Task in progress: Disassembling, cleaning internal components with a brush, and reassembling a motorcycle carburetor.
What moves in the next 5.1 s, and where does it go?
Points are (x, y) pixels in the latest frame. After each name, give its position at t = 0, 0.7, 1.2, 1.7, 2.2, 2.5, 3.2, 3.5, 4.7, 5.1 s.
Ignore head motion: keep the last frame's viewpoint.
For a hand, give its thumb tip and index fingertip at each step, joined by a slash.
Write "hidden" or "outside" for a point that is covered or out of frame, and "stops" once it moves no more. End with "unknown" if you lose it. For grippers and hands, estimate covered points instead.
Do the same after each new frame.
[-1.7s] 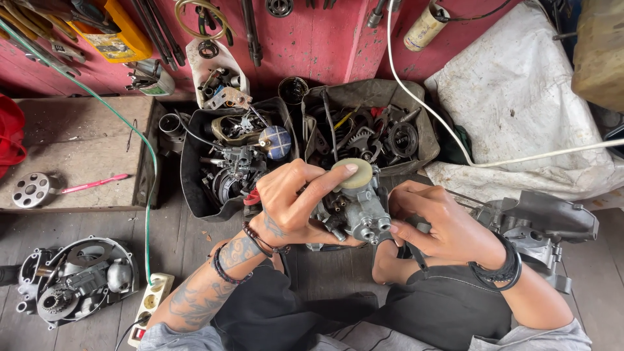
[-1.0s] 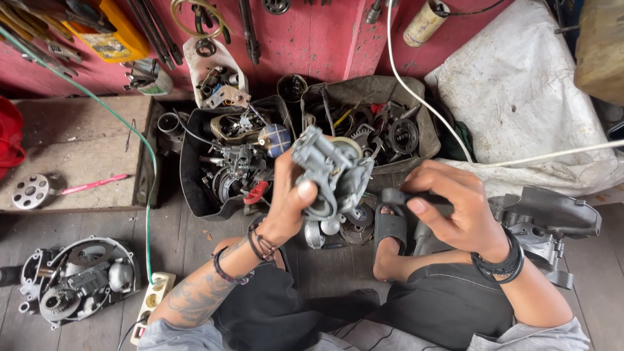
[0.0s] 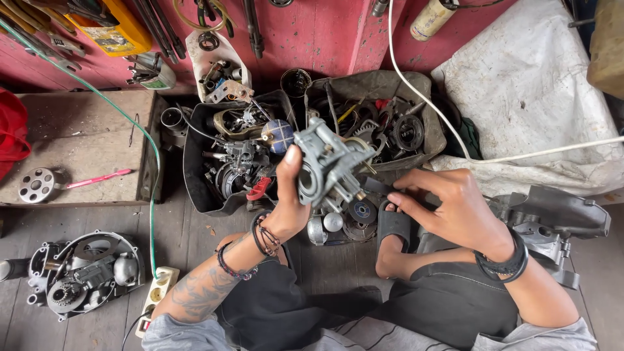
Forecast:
grey metal carburetor body: (330, 166) (353, 166) (351, 164) (351, 163) (348, 160) (346, 161) (347, 170) (347, 171) (343, 163) (336, 160)
small dark cleaning brush: (388, 190) (380, 202) (378, 193) (397, 178) (383, 186) (379, 191) (396, 185) (397, 187) (396, 177) (393, 185)
left hand: (291, 147)/(342, 152) (341, 144)/(364, 152) (318, 145)/(343, 153) (322, 141)/(345, 170) (307, 142)/(334, 146) (309, 142)/(338, 144) (321, 152)/(346, 167) (324, 151)/(341, 177) (327, 172)/(309, 142) (287, 153)/(319, 146)
right hand: (397, 194)/(396, 190) (376, 205)/(388, 198) (374, 194)/(384, 185) (385, 184)/(396, 180) (377, 187)/(389, 183) (378, 187)/(391, 183) (384, 188)/(398, 186) (386, 190)/(400, 187) (394, 180)/(409, 180) (400, 178)/(404, 187)

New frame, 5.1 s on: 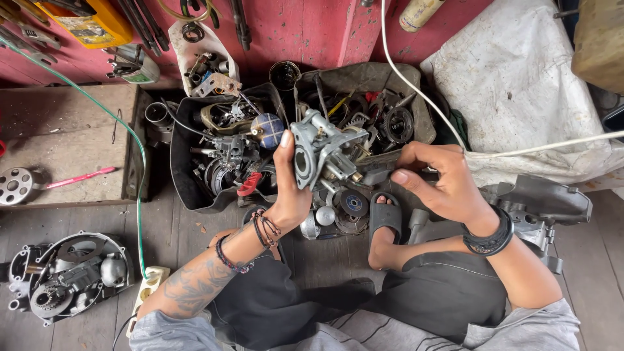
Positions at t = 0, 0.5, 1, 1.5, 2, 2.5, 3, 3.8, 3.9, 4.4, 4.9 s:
grey metal carburetor body: (327, 151) (329, 166) (319, 164) (326, 168) (329, 165) (330, 154) (344, 158) (349, 168) (354, 171) (347, 172) (352, 176)
small dark cleaning brush: (386, 175) (364, 180) (356, 186) (367, 178) (365, 188) (372, 173) (402, 167) (400, 164) (393, 185) (396, 166) (393, 188)
left hand: (276, 146)/(309, 138) (297, 163)/(338, 127) (274, 163)/(326, 123) (284, 174)/(338, 131) (287, 161)/(337, 128) (314, 169)/(287, 139) (314, 142)/(335, 182) (335, 156)/(343, 177) (340, 163)/(338, 182) (335, 162)/(339, 180) (334, 168)/(340, 188)
right hand: (393, 167)/(397, 177) (370, 178)/(366, 212) (364, 181)/(366, 213) (378, 176)/(374, 208) (371, 180)/(370, 212) (382, 174)/(378, 204) (410, 159)/(406, 170) (407, 163)/(411, 165) (402, 180)/(410, 180) (404, 159)/(414, 161) (402, 182)/(410, 183)

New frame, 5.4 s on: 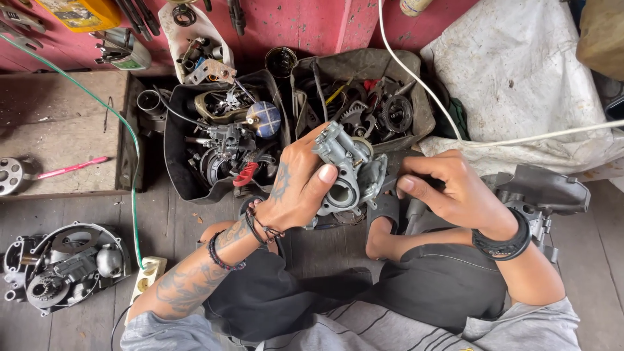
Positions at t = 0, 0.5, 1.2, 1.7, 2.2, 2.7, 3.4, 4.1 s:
grey metal carburetor body: (349, 169) (350, 176) (337, 172) (334, 158) (315, 124) (327, 126) (366, 136) (359, 145)
small dark cleaning brush: (392, 181) (390, 192) (399, 197) (388, 162) (358, 181) (361, 187) (346, 203) hidden
left hand: (337, 166)/(350, 172) (332, 183)/(355, 163) (304, 181)/(348, 143) (289, 131)/(347, 124) (272, 102)/(342, 116) (306, 129)/(354, 112) (344, 122)/(391, 139) (358, 162)/(335, 114)
right hand: (406, 172)/(408, 196) (396, 178)/(398, 202) (408, 193)/(417, 210) (388, 162)/(387, 180) (371, 181)/(362, 181) (378, 189)/(384, 191) (371, 207)/(371, 204) (343, 221)/(348, 221)

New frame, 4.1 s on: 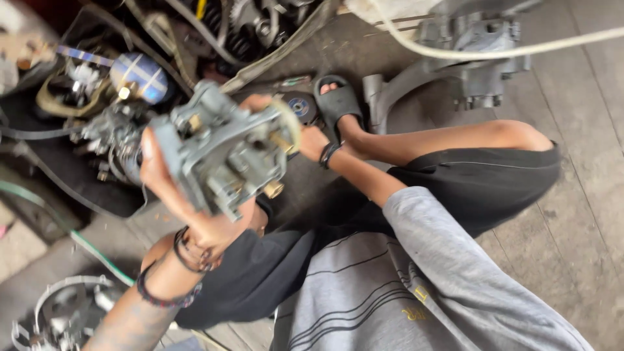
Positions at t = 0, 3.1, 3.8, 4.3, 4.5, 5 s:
grey metal carburetor body: (224, 148) (265, 131) (295, 134) (336, 137) (385, 123) (395, 178)
left hand: (241, 166)/(147, 137) (344, 141)/(364, 140) unknown
right hand: (291, 141)/(296, 136) (492, 127)/(521, 110) (382, 88)/(400, 60) (417, 89)/(412, 77) (434, 86)/(428, 66) (456, 186)/(471, 175)

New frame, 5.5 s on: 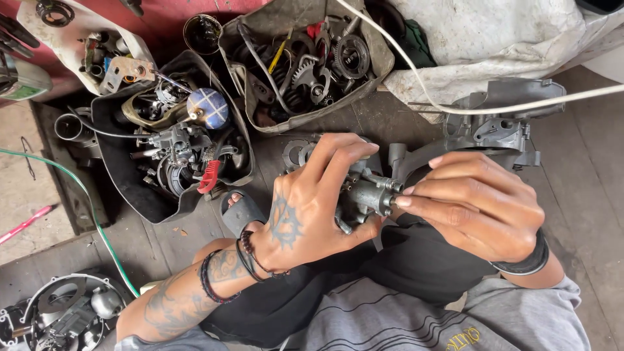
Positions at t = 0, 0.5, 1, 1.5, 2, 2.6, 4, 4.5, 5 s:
grey metal carburetor body: (363, 193) (366, 193) (364, 190) (368, 185) (367, 183) (364, 181) (359, 179) (358, 176) (333, 168)
small brass threaded fitting: (398, 200) (400, 201) (400, 200) (403, 195) (398, 193) (396, 190) (385, 187) (381, 182) (344, 185)
left hand: (374, 215)/(371, 145) (366, 208)/(366, 146) (363, 206)/(364, 144) (360, 200)/(366, 142) (358, 198)/(364, 141) (359, 195)/(363, 139) (351, 193)/(356, 140) (350, 191)/(354, 140) (323, 172)/(325, 128)
right hand: (405, 200)/(405, 201) (396, 198)/(411, 193) (410, 209)/(421, 187) (396, 198)/(413, 191) (399, 193)/(412, 192) (396, 186)/(403, 189) (387, 186)/(399, 191) (385, 181)/(396, 190) (362, 154)/(370, 180)

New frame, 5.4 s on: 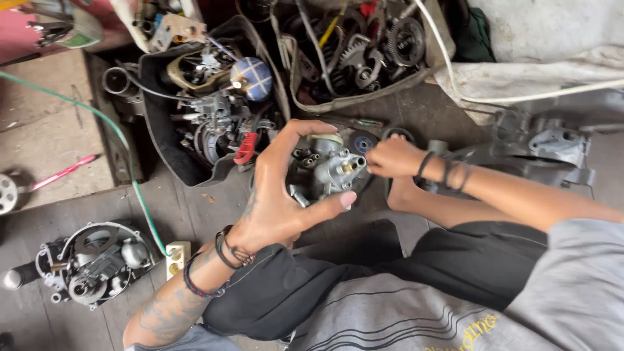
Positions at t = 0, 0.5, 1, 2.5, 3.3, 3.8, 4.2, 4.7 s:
grey metal carburetor body: (327, 166) (259, 184) (272, 138) (291, 148) (257, 135) (316, 190) (299, 162) (302, 158)
small dark cleaning brush: hidden hidden (339, 129) (343, 157) (326, 109) (435, 134) (397, 187) (378, 177)
small brass threaded fitting: (347, 167) (217, 142) (232, 93) (306, 140) (252, 131) (340, 235) (266, 129) (285, 117)
left hand: (347, 199)/(332, 132) (207, 172)/(287, 121) (214, 120)/(277, 105) (318, 167)/(286, 97) (279, 161)/(243, 103) (344, 243)/(299, 144) (260, 164)/(292, 85) (275, 146)/(309, 104)
right hand: (373, 167)/(378, 163) (359, 180)/(350, 178) (341, 140)/(351, 146) (348, 149)/(360, 147) (346, 118)/(349, 103) (357, 176)/(335, 123) (346, 166)/(328, 139) (338, 170)/(335, 122)

